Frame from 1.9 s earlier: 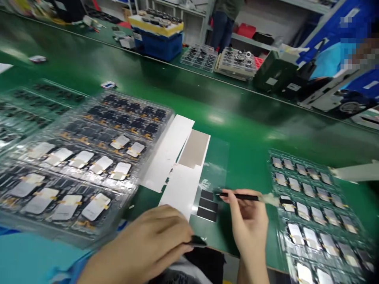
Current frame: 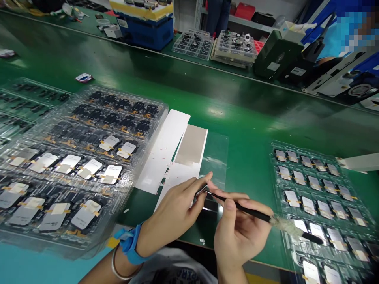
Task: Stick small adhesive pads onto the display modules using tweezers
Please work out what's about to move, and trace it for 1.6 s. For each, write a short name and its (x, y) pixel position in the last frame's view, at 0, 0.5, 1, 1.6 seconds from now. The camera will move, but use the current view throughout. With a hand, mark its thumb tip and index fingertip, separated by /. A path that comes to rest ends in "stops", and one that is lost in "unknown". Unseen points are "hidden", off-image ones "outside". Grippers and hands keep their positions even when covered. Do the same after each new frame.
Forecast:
right hand: (231, 199)/(242, 204) (226, 201)/(240, 207) (224, 199)/(237, 206) (222, 200)/(236, 206)

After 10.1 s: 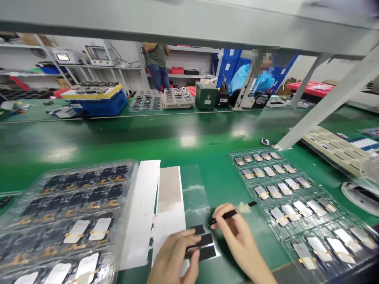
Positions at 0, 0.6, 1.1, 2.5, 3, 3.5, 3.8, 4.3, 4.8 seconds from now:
black tweezers with taped handle: (233, 213) (227, 214) (238, 221) (230, 230) (232, 228) (232, 231) (229, 229) stops
small silver-backed display module: hidden (199, 240) (191, 236) (189, 230) stops
right hand: (220, 214)/(217, 221) (212, 220)/(214, 221) (221, 222)/(224, 222) (207, 229)/(211, 231) (209, 229)/(211, 229) (210, 230)/(213, 231) (209, 227)/(212, 230) stops

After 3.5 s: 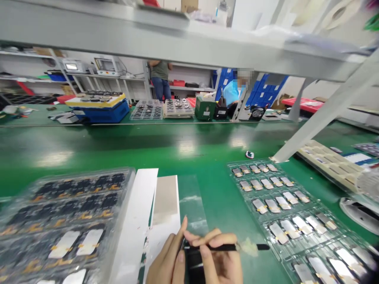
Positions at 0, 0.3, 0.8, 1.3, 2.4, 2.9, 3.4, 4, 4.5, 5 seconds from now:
black tweezers with taped handle: (230, 248) (227, 245) (227, 245) (227, 246) (229, 250) (229, 251) (226, 252) (228, 255) (244, 253) (235, 243)
small silver-backed display module: (183, 243) (183, 244) (184, 244) (183, 244) (185, 244) (184, 244) (184, 244) (184, 245) (177, 246) (175, 250)
left hand: (177, 246)/(185, 221) (182, 251)/(185, 221) (183, 250)/(185, 220) (181, 249)/(184, 218) (181, 249)/(184, 217) (180, 250)/(184, 217) (181, 252)/(184, 218) (182, 249)/(187, 219) (176, 242)/(183, 236) (171, 260)/(180, 257)
right hand: (207, 245)/(211, 247) (206, 242)/(209, 246) (205, 243)/(207, 245) (204, 243)/(207, 245) (205, 245)/(208, 246) (205, 247)/(208, 248) (202, 250)/(205, 251) (203, 250)/(206, 252) (219, 241)/(217, 241) (208, 239)/(214, 236)

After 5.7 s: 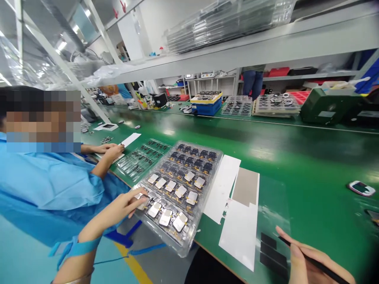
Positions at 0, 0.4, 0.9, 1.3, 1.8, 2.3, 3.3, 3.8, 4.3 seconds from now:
black tweezers with taped handle: (323, 267) (346, 275) outside (328, 259) (324, 255) (363, 268) (343, 250) (341, 251) (339, 249)
small silver-backed display module: (154, 210) (153, 208) (164, 215) (264, 264) (267, 256) (267, 247) (269, 222) stops
left hand: (148, 197)/(148, 198) (158, 203)/(151, 205) (164, 206)/(157, 207) (257, 257)/(269, 268) (259, 254)/(272, 260) (264, 246)/(271, 252) (266, 224)/(272, 201) stops

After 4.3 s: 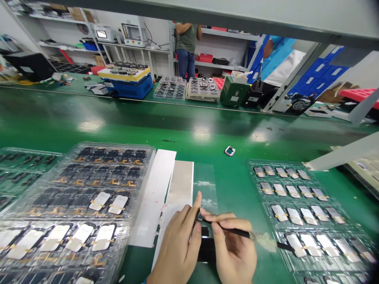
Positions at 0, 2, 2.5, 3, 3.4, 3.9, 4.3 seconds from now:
black tweezers with taped handle: (243, 234) hidden (240, 232) (216, 244) (229, 233) (242, 224) (235, 224)
small silver-backed display module: (198, 215) outside outside outside outside hidden hidden
small silver-backed display module: hidden outside outside (187, 247) (198, 230) (206, 240) (203, 230)
left hand: (195, 221)/(200, 193) outside outside (193, 250)/(191, 250) (203, 227)/(197, 237) (205, 241)/(208, 244) (206, 245)/(209, 249)

